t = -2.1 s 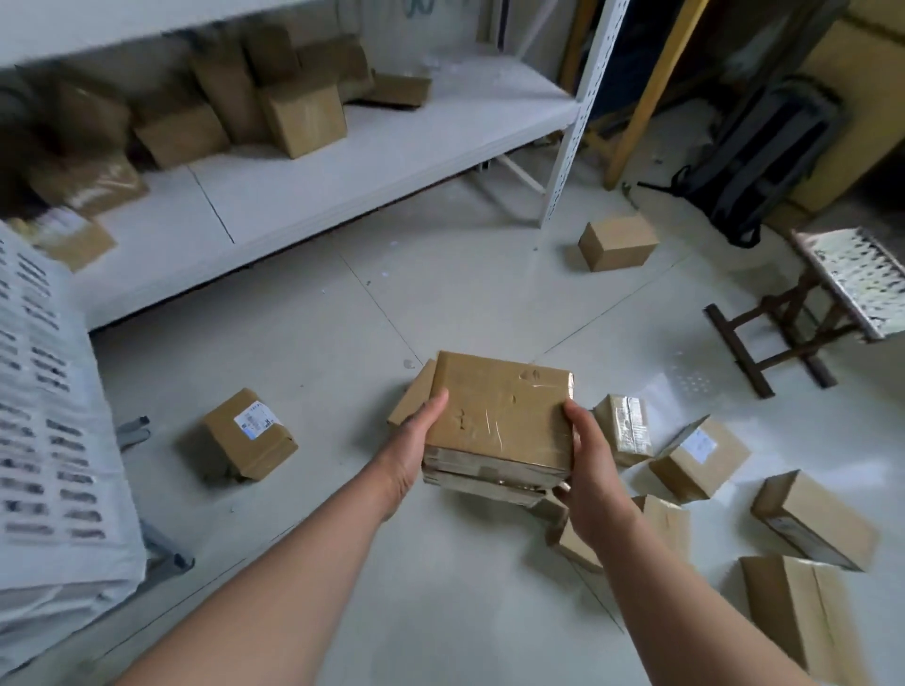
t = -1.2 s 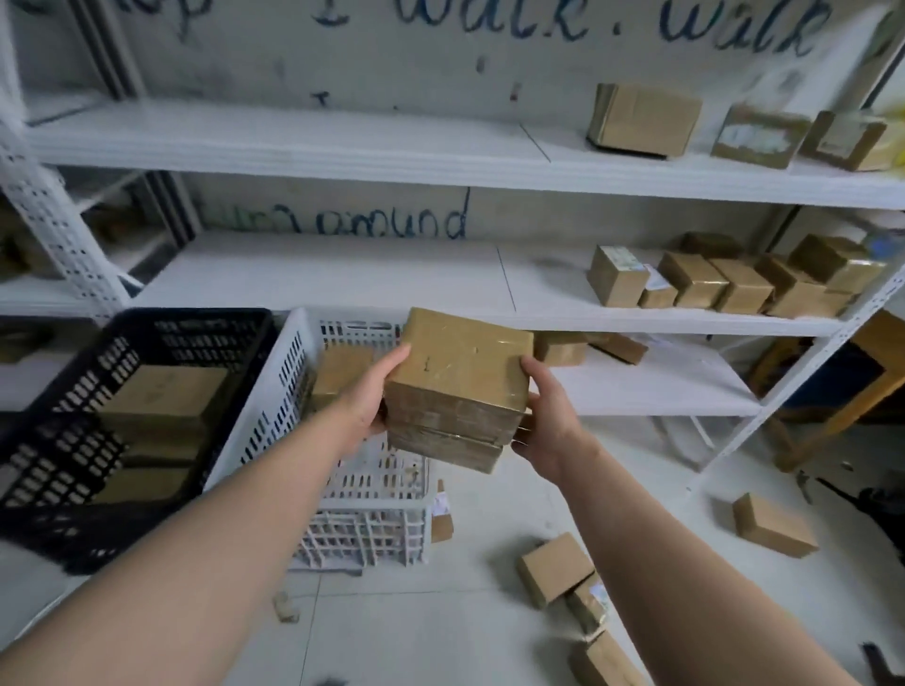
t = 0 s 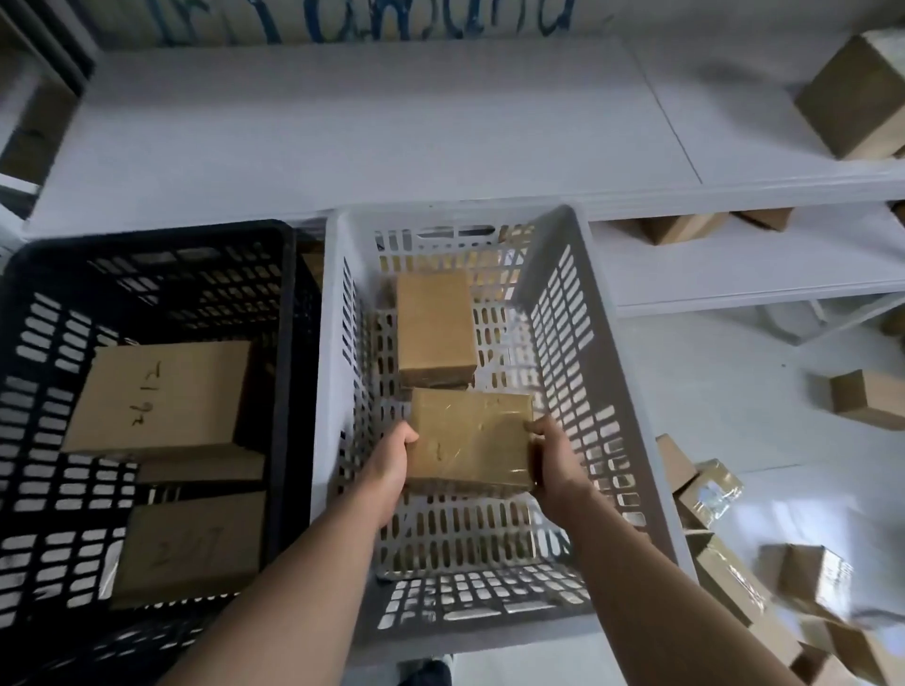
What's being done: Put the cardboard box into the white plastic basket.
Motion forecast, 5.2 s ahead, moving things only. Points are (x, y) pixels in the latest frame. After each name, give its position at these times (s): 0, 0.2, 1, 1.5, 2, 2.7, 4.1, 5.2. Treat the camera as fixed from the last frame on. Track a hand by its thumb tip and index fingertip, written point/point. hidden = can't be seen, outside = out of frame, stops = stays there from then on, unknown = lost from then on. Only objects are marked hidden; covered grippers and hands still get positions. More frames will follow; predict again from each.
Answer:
stack of taped cardboard boxes: (471, 440) (468, 442) (478, 458) stops
cardboard box marked 81 2537: (823, 669) (823, 669) (823, 669) (823, 669) (823, 669) (823, 669) outside outside
left hand: (418, 429)/(428, 449) (421, 440)/(430, 452) (520, 348)/(517, 332) outside outside outside outside outside
right hand: (529, 425)/(499, 436) (523, 443)/(514, 452) (680, 389)/(665, 366) outside outside outside outside outside

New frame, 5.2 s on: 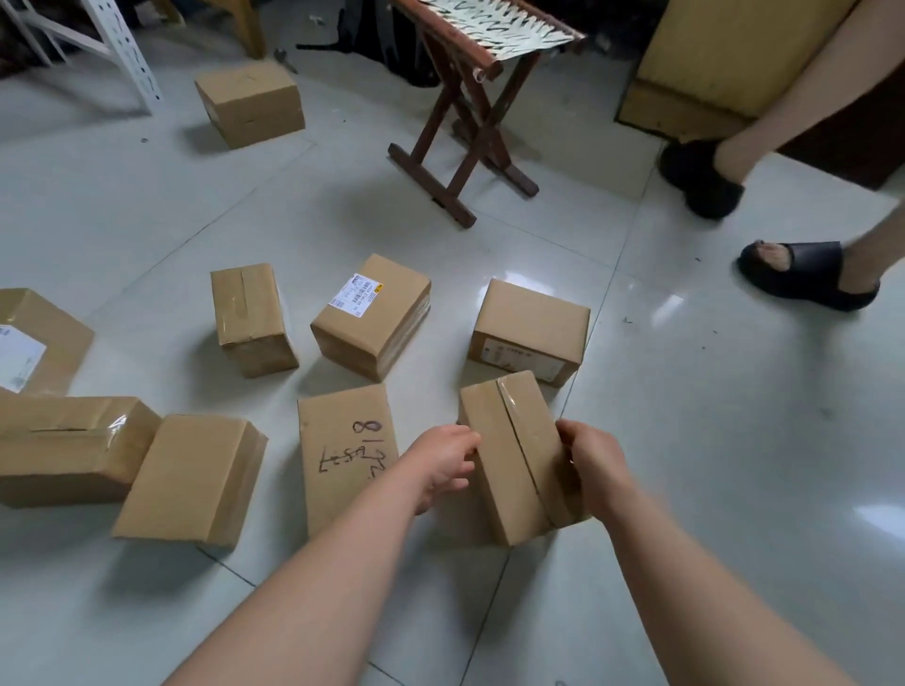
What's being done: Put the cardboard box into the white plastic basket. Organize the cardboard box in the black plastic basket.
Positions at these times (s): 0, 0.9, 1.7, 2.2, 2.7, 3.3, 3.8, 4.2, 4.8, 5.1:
cardboard box marked 81 2537: (348, 453) (348, 453) (348, 453) (361, 508) outside hidden hidden hidden hidden hidden
large labeled cardboard box marked 0236: (520, 455) (509, 449) (336, 443) (328, 405) hidden hidden hidden hidden hidden hidden
left hand: (476, 436)/(483, 437) (489, 420)/(467, 425) (270, 418)/(313, 431) (256, 398)/(320, 431) unknown
right hand: (560, 433)/(540, 441) (557, 449)/(545, 444) (415, 410)/(404, 411) (392, 378)/(353, 398) outside unknown

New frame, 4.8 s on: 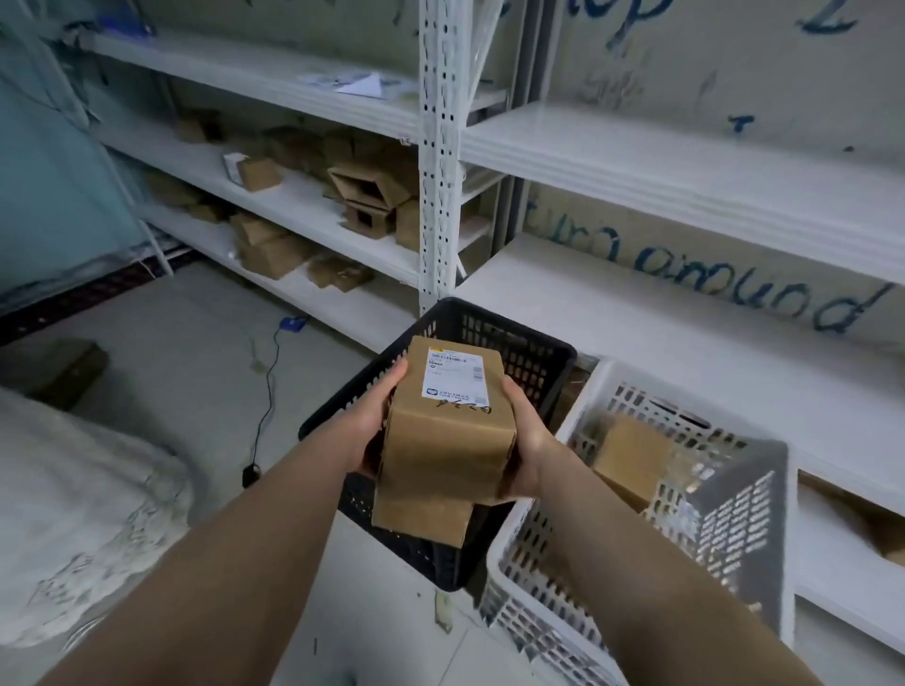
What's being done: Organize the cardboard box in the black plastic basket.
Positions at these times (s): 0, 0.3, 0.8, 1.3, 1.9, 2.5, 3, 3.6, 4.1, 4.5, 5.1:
cardboard box marked 81 2537: (423, 515) (396, 464) (411, 447) (406, 454) (399, 462) hidden hidden hidden hidden hidden hidden
large labeled cardboard box marked 0236: (450, 416) (434, 390) (447, 389) (441, 411) (431, 405) (427, 381) hidden hidden hidden hidden hidden
left hand: (419, 356)/(414, 412) (411, 335)/(408, 395) (427, 371)/(435, 400) (428, 397)/(435, 419) (423, 369)/(425, 386) (561, 390)/(575, 395) outside unknown
right hand: (489, 372)/(471, 437) (473, 360)/(450, 422) (494, 395)/(465, 401) (485, 430)/(457, 428) (486, 399)/(477, 414) (623, 486)/(612, 483) outside unknown

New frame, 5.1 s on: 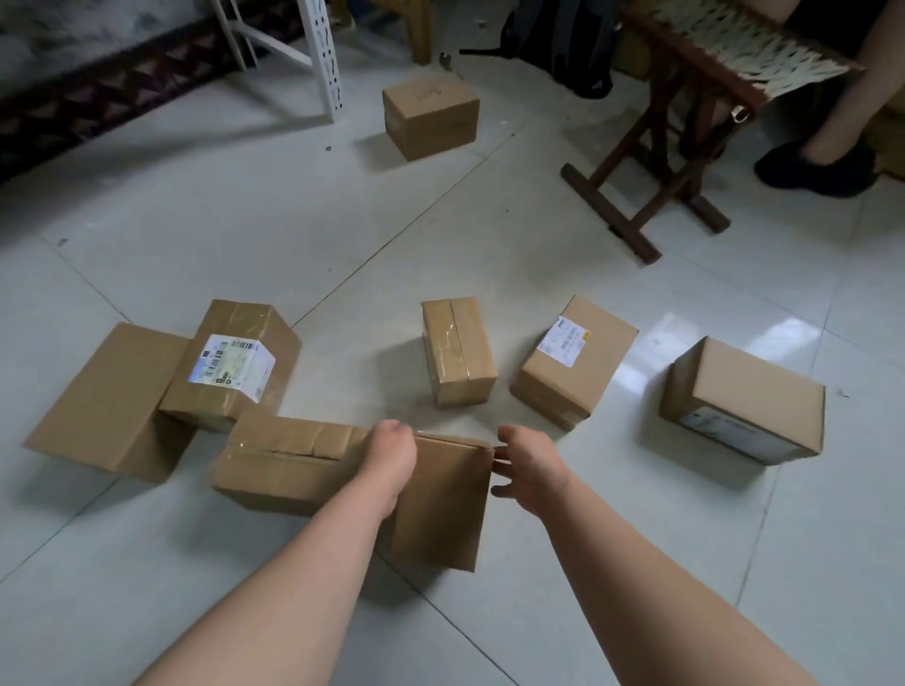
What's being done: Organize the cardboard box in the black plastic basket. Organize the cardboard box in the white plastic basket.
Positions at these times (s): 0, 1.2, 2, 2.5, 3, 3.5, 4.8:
small cardboard box with an edge label: (441, 499) (474, 480) (474, 480) (474, 480) (474, 480) (479, 469) hidden
small taped cardboard box with a large label: (458, 349) (458, 349) (448, 334) (475, 414) (461, 429) (474, 382) hidden
left hand: (399, 429)/(413, 429) (423, 402)/(430, 413) (402, 318)/(415, 329) (423, 424)/(445, 433) (413, 419)/(446, 437) (419, 371)/(460, 395) unknown
right hand: (499, 434)/(490, 442) (527, 418)/(510, 407) (490, 322)/(474, 318) (522, 402)/(503, 403) (507, 419)/(491, 433) (517, 379)/(493, 389) unknown

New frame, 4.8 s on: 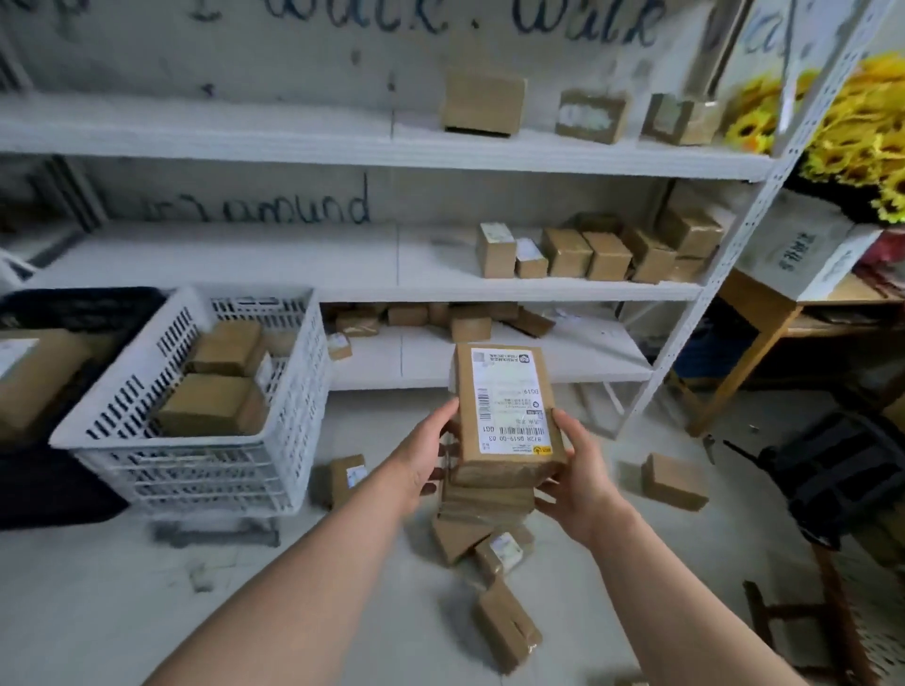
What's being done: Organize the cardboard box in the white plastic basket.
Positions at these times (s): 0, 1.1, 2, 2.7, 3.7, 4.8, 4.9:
small cardboard box with an edge label: (488, 501) (232, 363) (272, 390) (278, 411) hidden hidden hidden
small taped cardboard box with a large label: (505, 412) (173, 271) (241, 304) (252, 332) (203, 299) hidden hidden
left hand: (457, 398)/(477, 434) (159, 268)/(190, 289) (231, 307)/(247, 327) (236, 340)/(241, 339) (312, 307)/(321, 311) (661, 415)/(670, 424) (680, 404)/(691, 410)
right hand: (549, 413)/(513, 440) (219, 273)/(198, 292) (269, 316)/(253, 327) (275, 348)/(272, 351) (346, 339)/(358, 336) (752, 480)/(747, 472) (771, 467)/(767, 459)

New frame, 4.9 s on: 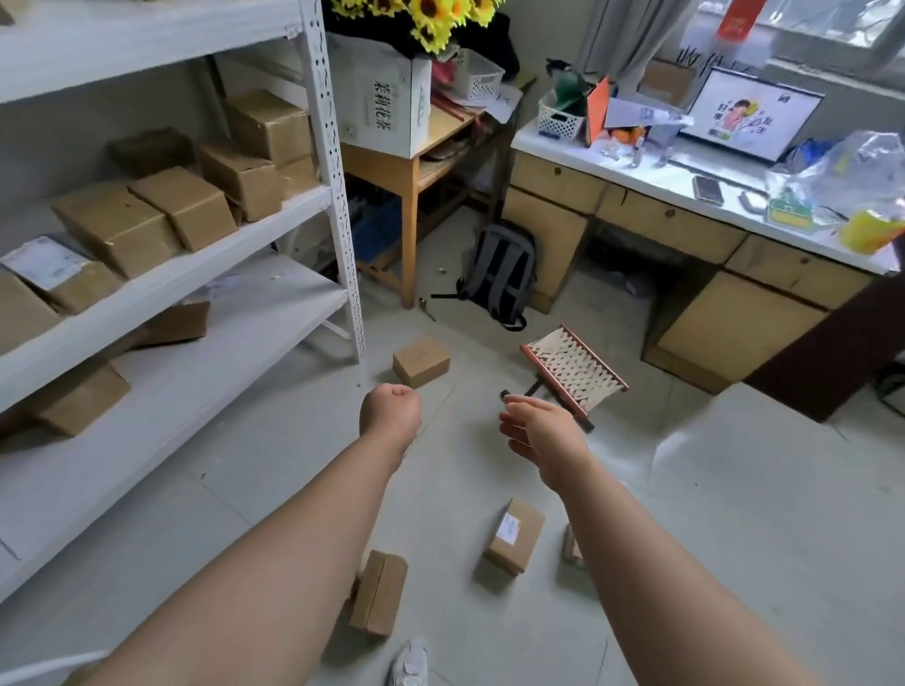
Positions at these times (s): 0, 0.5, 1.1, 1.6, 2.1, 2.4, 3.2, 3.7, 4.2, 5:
cardboard box marked 2615: (421, 361) (421, 361) (421, 361) (421, 361) (420, 362) (417, 357) (404, 273) (434, 326) (176, 574) hidden
left hand: (402, 399)/(415, 398) (422, 311)/(431, 308) (397, 296)/(403, 292) (406, 341)/(407, 348) (405, 366)/(408, 361) (397, 351)/(398, 345) (372, 267)/(359, 261) (409, 346)/(385, 337) outside unknown
right hand: (507, 410)/(500, 403) (499, 318)/(493, 315) (462, 294)/(457, 294) (440, 329)/(442, 329) (437, 357)/(439, 356) (433, 344)/(441, 342) (439, 249)/(449, 243) (490, 289)/(492, 275) (251, 500)/(256, 442) unknown

